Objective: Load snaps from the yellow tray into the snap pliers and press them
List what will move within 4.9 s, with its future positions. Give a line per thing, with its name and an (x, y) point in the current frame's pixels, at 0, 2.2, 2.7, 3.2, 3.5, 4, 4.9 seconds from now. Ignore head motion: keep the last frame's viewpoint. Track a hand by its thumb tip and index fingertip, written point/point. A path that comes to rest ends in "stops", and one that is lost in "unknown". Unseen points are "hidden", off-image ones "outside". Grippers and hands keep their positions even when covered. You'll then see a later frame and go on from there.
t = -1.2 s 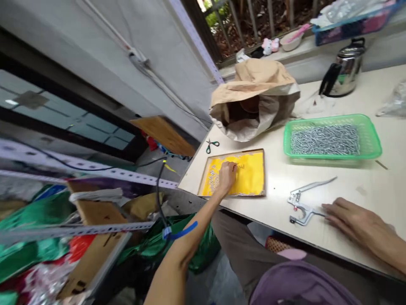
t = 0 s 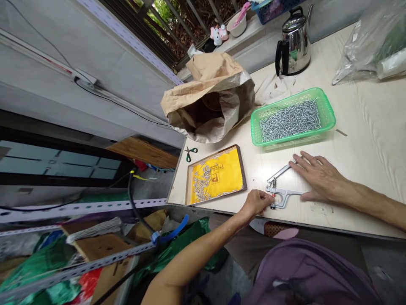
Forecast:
small metal snap: hidden hidden hidden (217, 178) (269, 194) (273, 195) hidden
left hand: (277, 199)/(274, 203) (311, 217)/(311, 198) (208, 180)/(211, 181) (218, 181)/(221, 180) (268, 196)/(268, 198) (273, 197)/(271, 201) (282, 195)/(277, 188)
right hand: (297, 193)/(289, 166) (274, 184)/(274, 189) unknown

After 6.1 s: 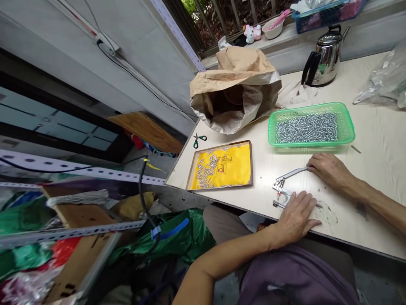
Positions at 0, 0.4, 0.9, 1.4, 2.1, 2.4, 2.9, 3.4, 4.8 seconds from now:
small metal snap: hidden hidden hidden (212, 167) (275, 197) (276, 198) (275, 199) hidden hidden
left hand: (320, 222)/(317, 200) (303, 236)/(304, 227) (213, 172)/(213, 174) (209, 171)/(213, 172) (275, 197)/(273, 200) (278, 200)/(274, 202) (278, 200)/(273, 202) (297, 201)/(297, 181) (319, 245)/(316, 229)
right hand: (308, 167)/(310, 170) (272, 193)/(277, 199) unknown

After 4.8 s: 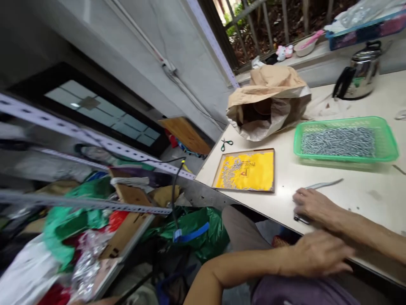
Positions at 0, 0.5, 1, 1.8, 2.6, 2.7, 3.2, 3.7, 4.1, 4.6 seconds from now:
silver snap pliers: (308, 209) (308, 208) (307, 208) (304, 210) (304, 210) (303, 209) (312, 212) (317, 204) (306, 205) (311, 209)
small metal snap: hidden hidden (237, 165) (295, 209) (294, 210) (294, 210) hidden hidden hidden hidden
left hand: (345, 268)/(342, 250) (236, 168)/(238, 169) (235, 167)/(238, 169) (297, 211)/(293, 213) (296, 212)/(292, 214) (295, 212)/(292, 215) (318, 218)/(325, 194) (324, 204)/(324, 199) (343, 233)/(340, 211) (300, 219)/(305, 212)

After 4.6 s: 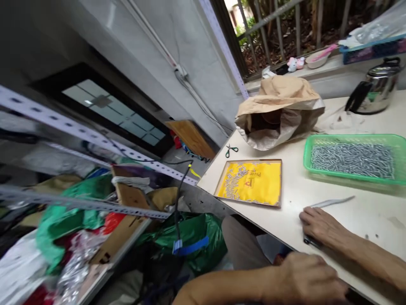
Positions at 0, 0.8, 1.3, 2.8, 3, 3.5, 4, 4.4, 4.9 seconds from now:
silver snap pliers: (320, 229) (324, 227) (320, 228) (318, 230) (319, 230) (318, 228) (327, 230) (334, 228) (317, 227)
small metal snap: hidden (254, 169) (306, 228) (305, 233) (306, 233) (305, 233) hidden hidden hidden
left hand: (310, 242)/(316, 234) (252, 169)/(254, 173) (312, 228)/(305, 230) (305, 236)/(305, 239) (307, 238)/(305, 240) (306, 235)/(301, 239) (332, 236)/(333, 212) (337, 231)/(337, 221) (367, 276)/(361, 245)
right hand: (301, 222)/(307, 230) (344, 203)/(336, 205) (339, 234)/(339, 241) (339, 238)/(335, 236) (334, 240)/(327, 208) (335, 235)/(328, 213) (343, 235)/(338, 218) (344, 229)/(346, 228) (340, 201)/(336, 206)

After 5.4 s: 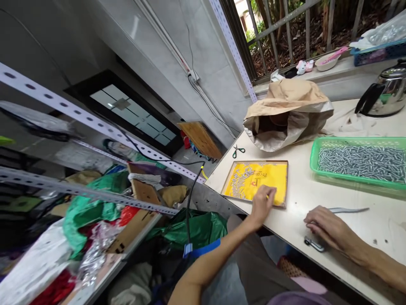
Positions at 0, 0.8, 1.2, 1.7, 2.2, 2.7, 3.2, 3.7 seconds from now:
silver snap pliers: (322, 233) (325, 233) (326, 235) (325, 236) (323, 236) (322, 238) (325, 235) (337, 235)
small metal snap: hidden (275, 186) (310, 230) (312, 235) (311, 237) (312, 239) hidden hidden
left hand: (274, 190)/(275, 191) (276, 187)/(276, 185) (316, 231)/(307, 230) (313, 237)/(308, 238) (315, 241)/(305, 242) (319, 243)/(304, 245) (323, 240)/(316, 229) (345, 240)/(342, 229)
right hand: (311, 221)/(303, 224) (344, 243)/(341, 243) (355, 249)/(350, 257) (354, 254)/(348, 256) (352, 251)/(345, 254) (345, 250)/(337, 210) (349, 244)/(344, 227) (347, 235)/(351, 235)

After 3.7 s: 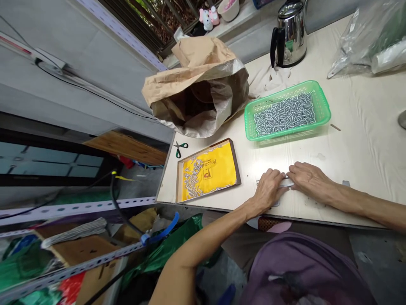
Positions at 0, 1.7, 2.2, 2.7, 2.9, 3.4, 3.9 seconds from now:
silver snap pliers: (284, 184) (277, 185) stops
small metal snap: hidden hidden hidden (212, 176) (253, 191) (265, 192) (264, 194)
left hand: (287, 186)/(285, 178) (203, 176)/(196, 172) (207, 177)/(207, 179) (214, 178)/(217, 178) (249, 190)/(250, 190) (265, 194)/(261, 200) (267, 195)/(261, 201)

